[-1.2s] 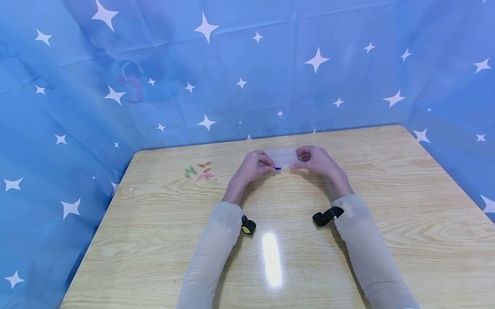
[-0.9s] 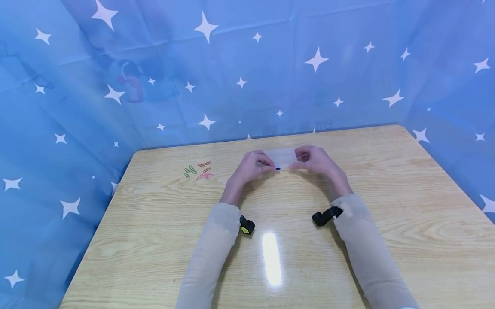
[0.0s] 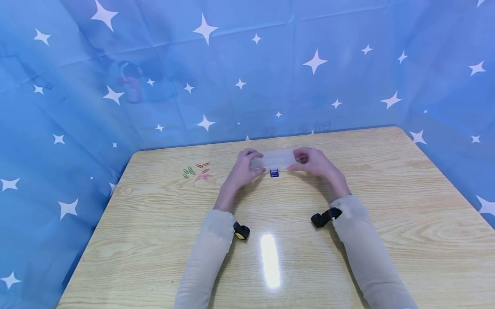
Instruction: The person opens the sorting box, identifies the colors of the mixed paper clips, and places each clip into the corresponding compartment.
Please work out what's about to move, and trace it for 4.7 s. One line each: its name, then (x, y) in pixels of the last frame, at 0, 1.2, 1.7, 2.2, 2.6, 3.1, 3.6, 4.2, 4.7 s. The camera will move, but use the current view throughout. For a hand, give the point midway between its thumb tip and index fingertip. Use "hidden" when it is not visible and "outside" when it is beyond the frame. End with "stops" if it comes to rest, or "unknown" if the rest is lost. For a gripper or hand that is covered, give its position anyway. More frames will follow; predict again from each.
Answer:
left hand: (270, 163) (263, 159) (262, 155) (259, 153) (258, 150) (258, 152) stops

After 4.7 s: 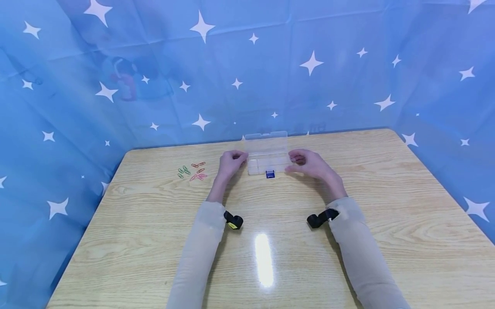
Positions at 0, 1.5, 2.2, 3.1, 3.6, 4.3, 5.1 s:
left hand: (253, 155) (242, 157) (226, 162) (209, 170) (207, 175) (206, 175) (209, 169)

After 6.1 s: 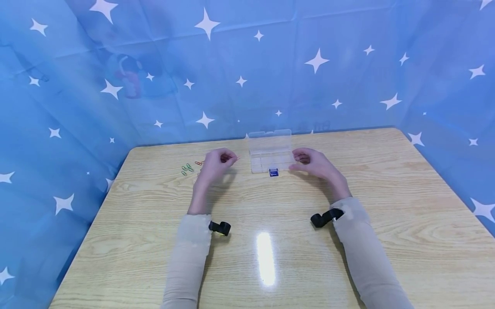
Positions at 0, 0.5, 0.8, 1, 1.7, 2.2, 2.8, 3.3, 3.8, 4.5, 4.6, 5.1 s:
pink paper clip: (238, 159) (249, 159) (253, 160) (256, 160) (257, 163) (256, 169) stops
left hand: (242, 159) (253, 160) (256, 161) (258, 161) (261, 162) (258, 162) (245, 165) (233, 166) (221, 169) (208, 170) (206, 172) (205, 175)

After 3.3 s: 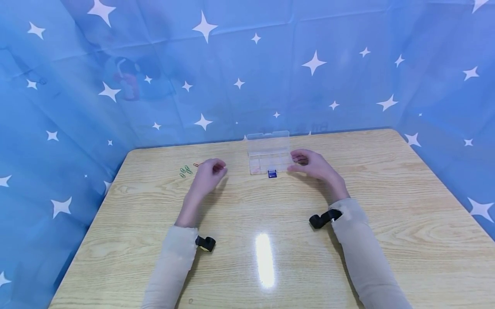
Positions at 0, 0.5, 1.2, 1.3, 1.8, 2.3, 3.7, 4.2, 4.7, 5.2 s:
pink paper clip: hidden hidden hidden hidden (197, 178) (197, 178) (209, 166) (221, 161) (232, 160) (244, 158)
left hand: (231, 168) (219, 170) (206, 172) (204, 174) (203, 177) (202, 178) (215, 165) (226, 161) (237, 160) (249, 157)

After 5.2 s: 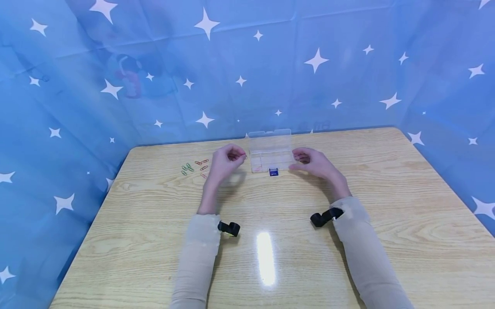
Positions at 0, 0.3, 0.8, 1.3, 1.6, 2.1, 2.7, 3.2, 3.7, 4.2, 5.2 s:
pink paper clip: (246, 156) (250, 157) (257, 161) (258, 165) stops
left hand: (251, 156) (255, 156) (262, 161) (262, 162) (261, 161) (253, 162) (241, 164) (227, 166) (214, 168) (210, 174) (207, 178)

